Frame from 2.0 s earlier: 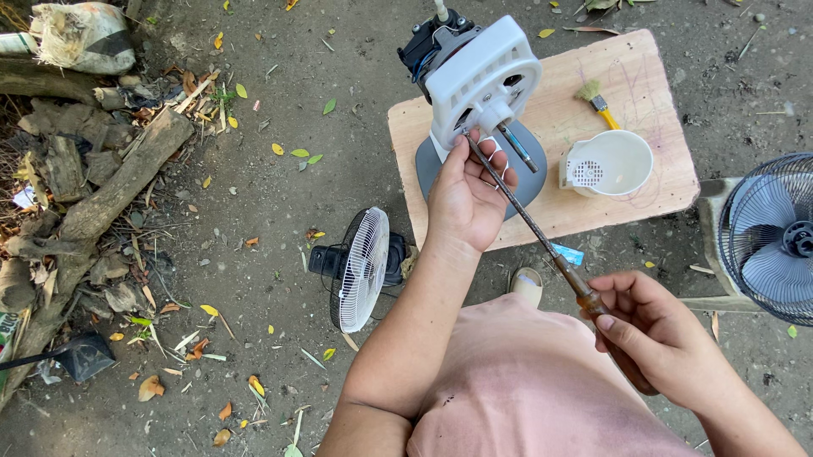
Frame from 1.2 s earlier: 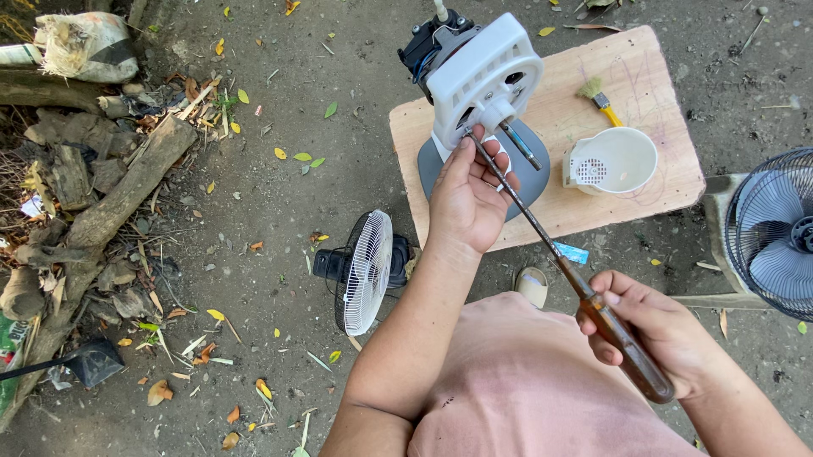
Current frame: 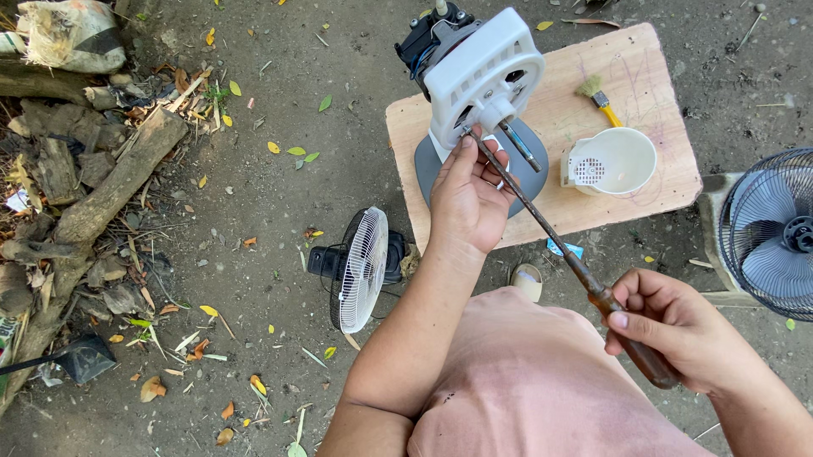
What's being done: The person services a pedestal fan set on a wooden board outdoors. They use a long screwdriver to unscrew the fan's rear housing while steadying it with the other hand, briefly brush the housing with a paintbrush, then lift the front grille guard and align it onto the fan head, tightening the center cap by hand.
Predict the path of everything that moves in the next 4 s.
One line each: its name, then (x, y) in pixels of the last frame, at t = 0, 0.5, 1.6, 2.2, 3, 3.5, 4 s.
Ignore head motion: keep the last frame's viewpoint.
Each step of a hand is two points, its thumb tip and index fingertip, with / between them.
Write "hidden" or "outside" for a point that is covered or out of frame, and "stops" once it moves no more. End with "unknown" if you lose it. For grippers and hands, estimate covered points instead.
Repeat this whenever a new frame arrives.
long screwdriver with brown handle: (570, 259) (573, 258) (567, 236) (567, 234) (572, 220) (568, 223) (570, 210)
left hand: (469, 141)/(477, 132) (470, 145)/(477, 133) (464, 125)/(475, 113) (464, 117)/(469, 114) (444, 109)/(428, 95) (438, 111)/(426, 90) (438, 102)/(426, 85)
right hand: (614, 316)/(614, 312) (605, 312)/(614, 308) (621, 268)/(592, 289) (616, 276)/(607, 284) (603, 274)/(626, 254) (604, 278)/(614, 264) (605, 263)/(618, 267)

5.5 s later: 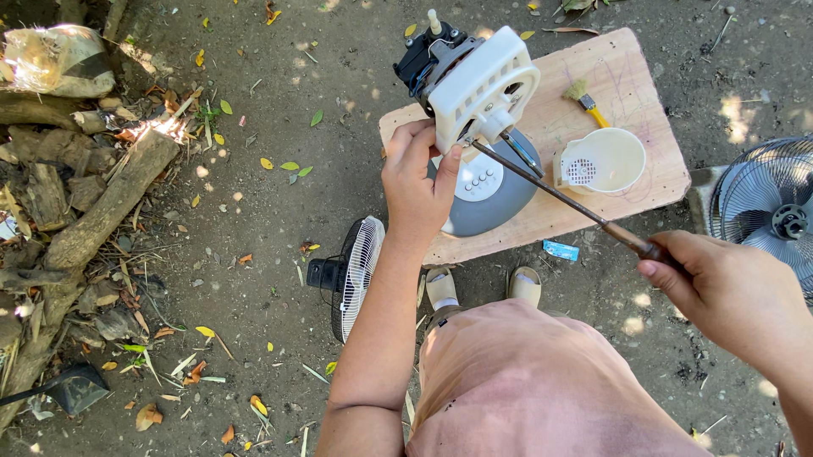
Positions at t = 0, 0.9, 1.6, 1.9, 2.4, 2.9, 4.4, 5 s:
long screwdriver with brown handle: (597, 220) (604, 211) (604, 209) (601, 207) (609, 198) (604, 197) (606, 190) (611, 195)
left hand: (461, 146)/(444, 130) (461, 143)/(444, 122) (463, 139)/(446, 120) (461, 137)/(444, 117) (462, 134)/(445, 114) (460, 131)/(444, 113) (460, 124)/(444, 107) (464, 124)/(446, 107)
right hand: (649, 273)/(666, 260) (639, 259)/(664, 240) (633, 255)/(670, 242) (636, 240)/(626, 226) (645, 235)/(662, 226) (622, 226)/(651, 219) (607, 200)/(615, 193) (598, 200)/(613, 194)

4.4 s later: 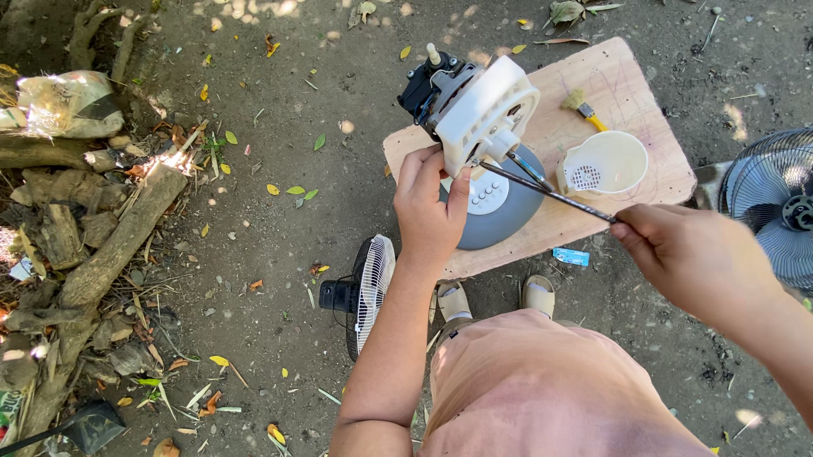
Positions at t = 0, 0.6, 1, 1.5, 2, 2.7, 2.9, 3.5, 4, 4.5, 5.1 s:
long screwdriver with brown handle: (617, 222) (624, 227) (615, 238) (621, 227) (611, 231) (608, 240) (601, 245) (601, 235) (589, 273) (590, 285) (604, 282)
left hand: (470, 169)/(453, 152) (473, 169)/(455, 152) (476, 169)/(458, 150) (473, 167)/(457, 152) (477, 158)/(460, 140) (478, 156)/(463, 138) (483, 162)/(461, 136) (541, 199)/(555, 194) (531, 217)/(539, 222) (525, 232)/(539, 227) (547, 221)/(547, 226)
right hand: (619, 232)/(627, 225) (611, 233)/(625, 226) (592, 229)/(603, 251) (592, 219)/(608, 219) (580, 216)/(580, 230) (578, 208)/(568, 234) (567, 213)/(561, 239) (564, 202)/(570, 217) (641, 356)/(624, 303) (662, 345)/(643, 338) (654, 361)/(656, 327)

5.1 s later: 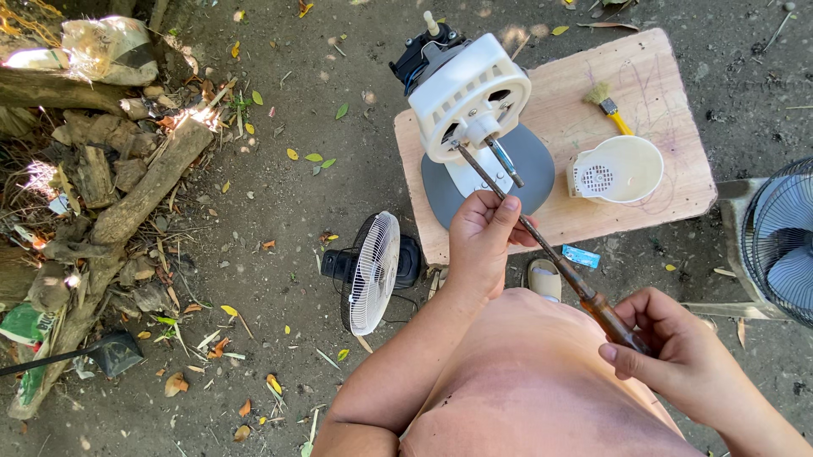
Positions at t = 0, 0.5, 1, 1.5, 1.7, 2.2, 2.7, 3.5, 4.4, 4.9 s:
long screwdriver with brown handle: (563, 269) (562, 271) (559, 267) (560, 272) (557, 269) (563, 271) (551, 267) (549, 273) (546, 271) (538, 268)
left hand: (510, 199)/(512, 205) (501, 203)/(512, 198) (510, 195)/(508, 201) (498, 195)/(504, 195) (501, 193)/(500, 200) (492, 189)/(503, 184) (495, 183)/(493, 192) (494, 191)/(492, 198) (490, 187)/(495, 190) (483, 183)/(496, 184)
right hand: (602, 354)/(613, 322) (624, 323)/(595, 325) (612, 325)/(610, 330) (620, 330)/(608, 308) (599, 343)/(604, 313) (626, 312)/(594, 313) (597, 341)/(594, 323) (585, 346)/(580, 318) (594, 331)/(576, 309) (578, 330)/(565, 317)

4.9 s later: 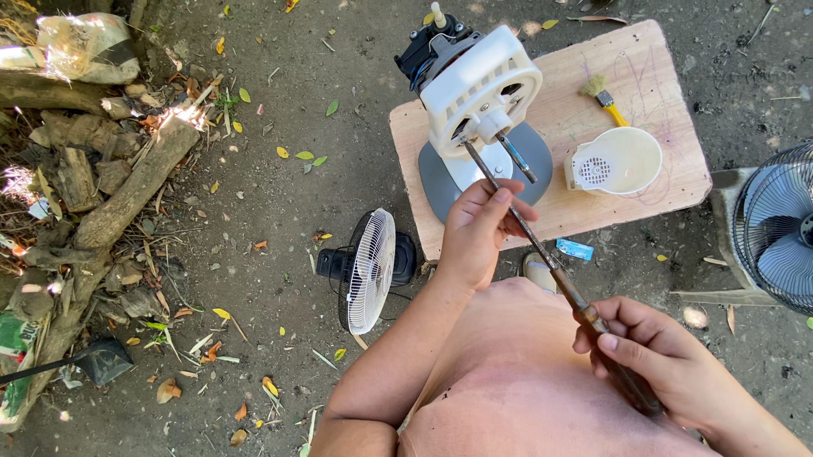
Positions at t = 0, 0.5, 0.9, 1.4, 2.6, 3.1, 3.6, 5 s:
long screwdriver with brown handle: (560, 275) (559, 273) (575, 259) (566, 269) (594, 249) (601, 235) (613, 224) (646, 218)
left hand: (503, 191)/(516, 191) (509, 192)/(509, 199) (448, 162)/(420, 130) (457, 155)/(443, 128) (471, 140)/(458, 113) (483, 130)/(470, 101) (495, 117)/(481, 87) (524, 115)/(512, 88)
right hand: (601, 337)/(586, 323) (590, 359)/(585, 303) (613, 333)/(626, 296) (599, 347)/(617, 340) (617, 308)/(656, 313) (636, 291)/(648, 295) (642, 286)/(669, 288) (675, 274)/(688, 256)

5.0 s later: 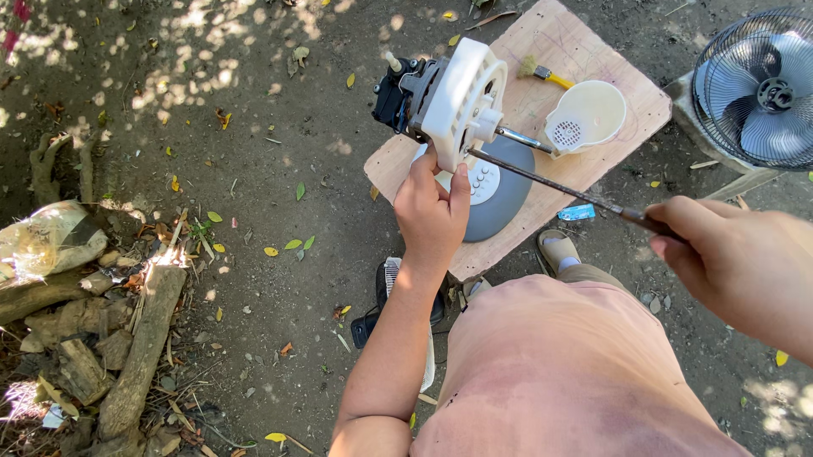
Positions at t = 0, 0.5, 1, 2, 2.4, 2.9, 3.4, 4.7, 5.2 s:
long screwdriver with brown handle: (610, 207) (612, 219) (629, 233) (630, 214) (646, 200) (638, 225) (653, 196) (630, 215) (619, 231)
left hand: (464, 170)/(443, 155) (467, 174)/(444, 159) (472, 166)/(451, 155) (474, 156)/(451, 139) (477, 158)/(454, 140) (481, 160)/(461, 147) (481, 161)/(458, 146) (478, 169)/(458, 155) (475, 170)/(455, 150)
right hand: (661, 245)/(662, 224) (652, 254)/(661, 238) (622, 233)/(615, 245) (619, 219)/(620, 224) (642, 223)/(612, 180) (619, 212)/(604, 221) (639, 208)/(628, 187) (609, 218)/(604, 211) (580, 216)/(579, 217)

